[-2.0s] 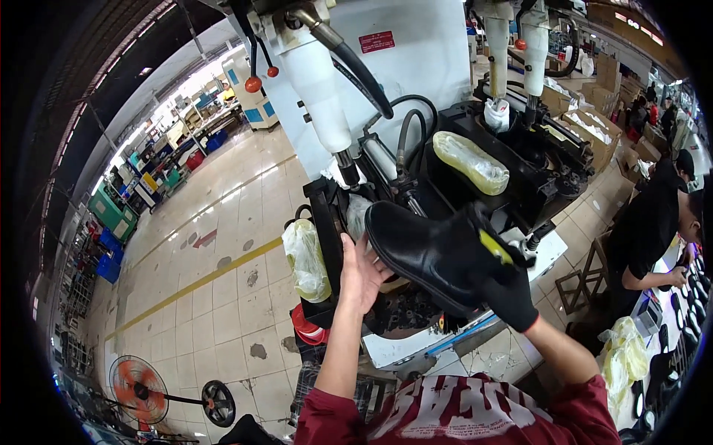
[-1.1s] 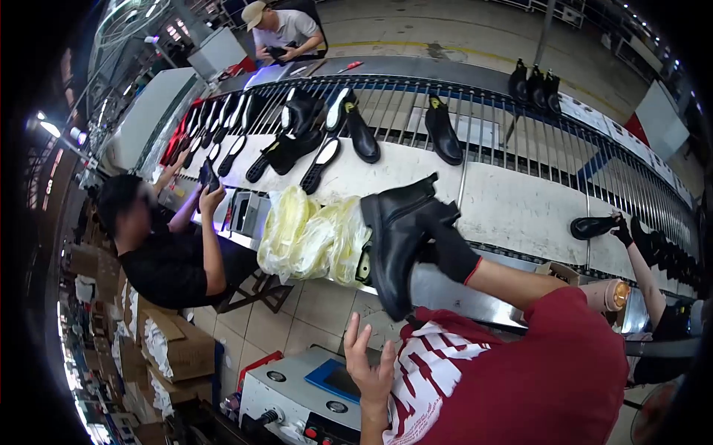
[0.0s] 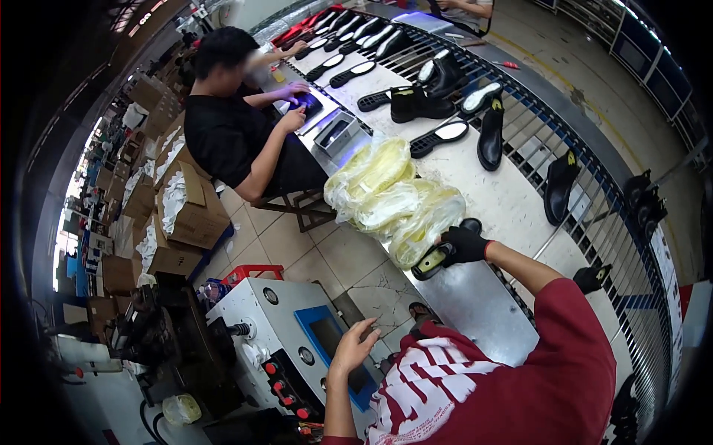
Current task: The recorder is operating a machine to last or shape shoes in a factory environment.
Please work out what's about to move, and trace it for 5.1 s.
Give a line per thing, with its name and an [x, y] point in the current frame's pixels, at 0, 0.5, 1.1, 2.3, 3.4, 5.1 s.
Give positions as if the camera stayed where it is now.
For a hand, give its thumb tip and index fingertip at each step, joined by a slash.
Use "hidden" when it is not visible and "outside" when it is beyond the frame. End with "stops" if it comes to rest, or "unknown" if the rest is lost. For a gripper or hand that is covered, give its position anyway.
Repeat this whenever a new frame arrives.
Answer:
black ankle boot: [446, 249] [343, 381] outside outside outside hidden
yellow sole mold in plastic wrap: [426, 226] [426, 226] hidden hidden hidden [441, 242]
left hand: [379, 333]/[374, 319] [364, 393]/[352, 375] outside outside [368, 423]/[365, 415] [394, 250]/[390, 250]
right hand: [446, 264]/[437, 244] [364, 385]/[352, 364] [271, 356]/[272, 359] [300, 430]/[293, 432] [339, 356]/[338, 352] [431, 263]/[445, 260]

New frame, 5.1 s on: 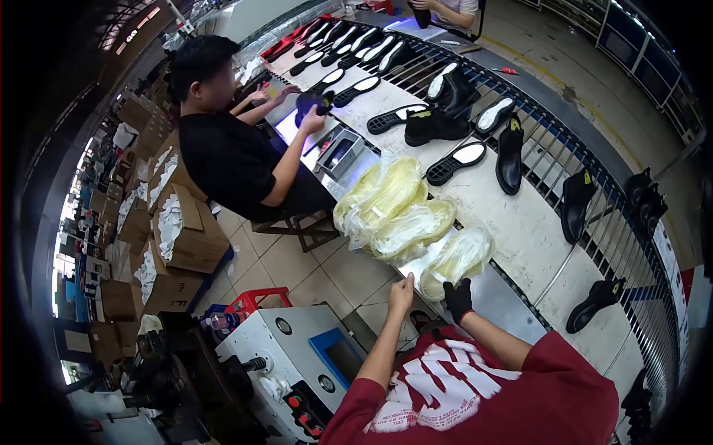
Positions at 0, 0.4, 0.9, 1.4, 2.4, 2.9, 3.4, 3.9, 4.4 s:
yellow sole mold in plastic wrap: [365, 187] [365, 187] [368, 192] [302, 263] [487, 294] stops
yellow sole mold in plastic wrap: [387, 205] [387, 205] [387, 205] [387, 205] [387, 205] [370, 184] [379, 203] stops
yellow sole mold in plastic wrap: [457, 261] [444, 254] [449, 236] [449, 236] [433, 254] [438, 258] [438, 258] [435, 254] [434, 245]
left hand: [411, 274]/[406, 274] [381, 247]/[374, 246] [373, 353]/[376, 350] [371, 363]/[374, 361] [376, 236]/[365, 234] [385, 248]/[375, 251] [367, 284]/[374, 290] [364, 239]/[355, 240] [364, 265]/[354, 265]
right hand: [449, 284]/[461, 279] [458, 253]/[466, 246] [336, 216]/[339, 213] [310, 282]/[308, 267] [452, 221]/[461, 213] [383, 192]/[376, 181] [396, 216]/[397, 210] [429, 270]/[437, 259] [421, 292]/[415, 295]

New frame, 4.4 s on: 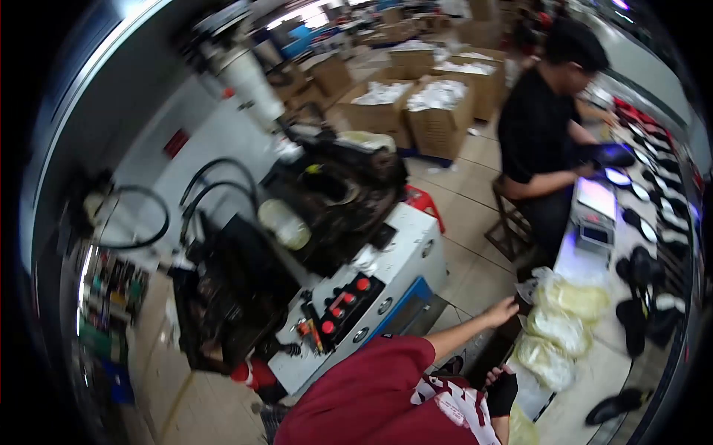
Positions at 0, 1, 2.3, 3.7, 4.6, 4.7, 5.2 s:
black ankle boot: [329, 181] [329, 181] [324, 180] outside outside outside outside
yellow sole mold in plastic wrap: hidden hidden hidden [410, 444] outside outside outside
left hand: [519, 308]/[512, 297] [197, 353]/[197, 341] [337, 199]/[337, 199] [455, 428]/[448, 434] [434, 443]/outside [435, 442]/outside [499, 432]/[518, 428]
right hand: [508, 368]/[503, 364] [203, 305]/[185, 296] [322, 186]/[327, 175] outside outside outside outside

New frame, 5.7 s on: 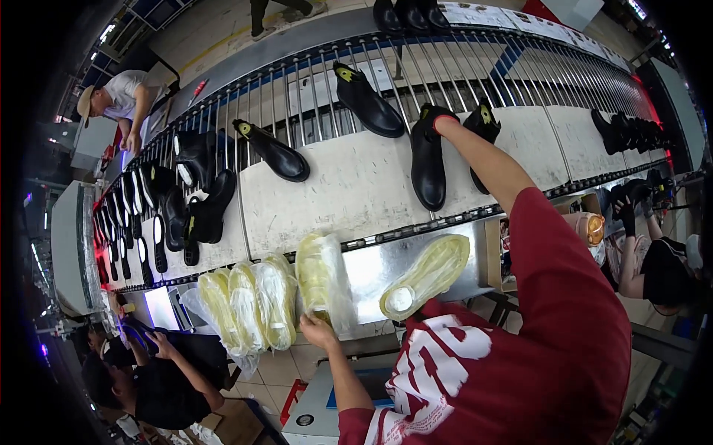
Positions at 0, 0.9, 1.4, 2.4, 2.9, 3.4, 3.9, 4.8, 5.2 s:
black ankle boot: [368, 100] [345, 124] [437, 264] [411, 288] [376, 279] [369, 258] [371, 255] [392, 248] [302, 330]
yellow sole mold in plastic wrap: [426, 277] [375, 279] [363, 277] [369, 269] [363, 283] [346, 272] [351, 269] [381, 280] [301, 370]
left hand: [311, 315]/[308, 315] [372, 305]/[370, 305] [372, 306]/[357, 296] [390, 305]/[374, 294] [392, 315]/[372, 301] [415, 302]/[360, 288] [415, 294]/[362, 278] [379, 286]/[368, 264] [293, 373]/[299, 335]
right hand: [421, 127]/[427, 118] [340, 124]/[345, 109] [449, 288]/[438, 285] [419, 312]/[424, 297] [390, 314]/[394, 287] [374, 297]/[380, 274] [376, 285]/[381, 263] [370, 268]/[369, 239] [343, 366]/[312, 342]

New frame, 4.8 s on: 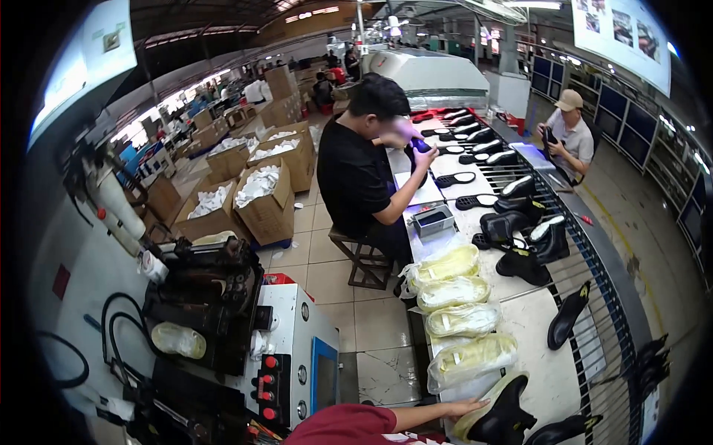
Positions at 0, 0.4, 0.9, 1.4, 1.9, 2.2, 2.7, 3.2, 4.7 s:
black ankle boot: [504, 414] [487, 358] [234, 280] [185, 280] [193, 288] [191, 287] [193, 285] [186, 277] [178, 271]
yellow sole mold in plastic wrap: [479, 409] [453, 355] [231, 312] [199, 295] [203, 305] hidden hidden hidden hidden
left hand: [489, 409]/[490, 398] [456, 348]/[483, 354] [304, 411]/[300, 388] outside/[303, 444] [308, 411]/[304, 409] [303, 393]/[299, 388] [304, 362]/[282, 353] [306, 361]/[284, 355] [92, 197]/[101, 210]
right hand: [502, 401]/[520, 397] [489, 395]/[509, 370] [253, 260]/[248, 254] [182, 266]/[185, 259] [200, 291]/[198, 275] [201, 288]/[194, 268] [206, 277]/[211, 274] [195, 279]/[202, 271] [374, 303]/[381, 302]

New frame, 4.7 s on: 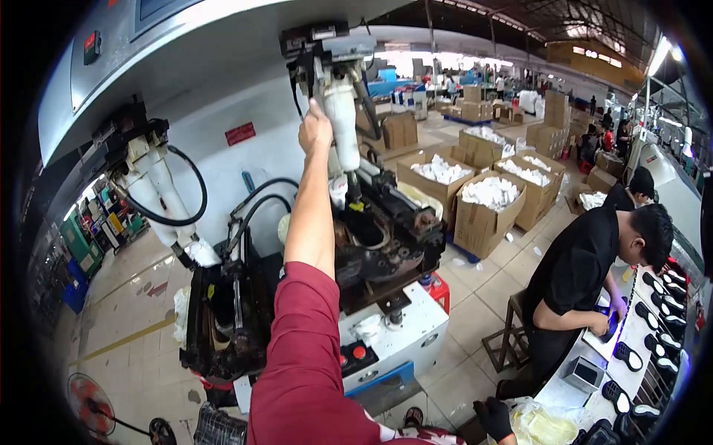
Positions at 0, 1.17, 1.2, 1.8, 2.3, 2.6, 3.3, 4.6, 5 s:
black ankle boot: [223, 306] [223, 306] [223, 306] [217, 297] [209, 320] outside hidden hidden hidden
left hand: [314, 99]/[320, 115] [233, 318]/[233, 307] [218, 324]/[218, 313] [235, 338]/[238, 326] [188, 318]/[199, 306] [293, 426]/[289, 399] outside outside outside
right hand: [476, 404]/[480, 407] [333, 358]/[328, 358] [313, 362]/[307, 360] [207, 285]/[225, 283] [198, 329]/[213, 311] outside unknown

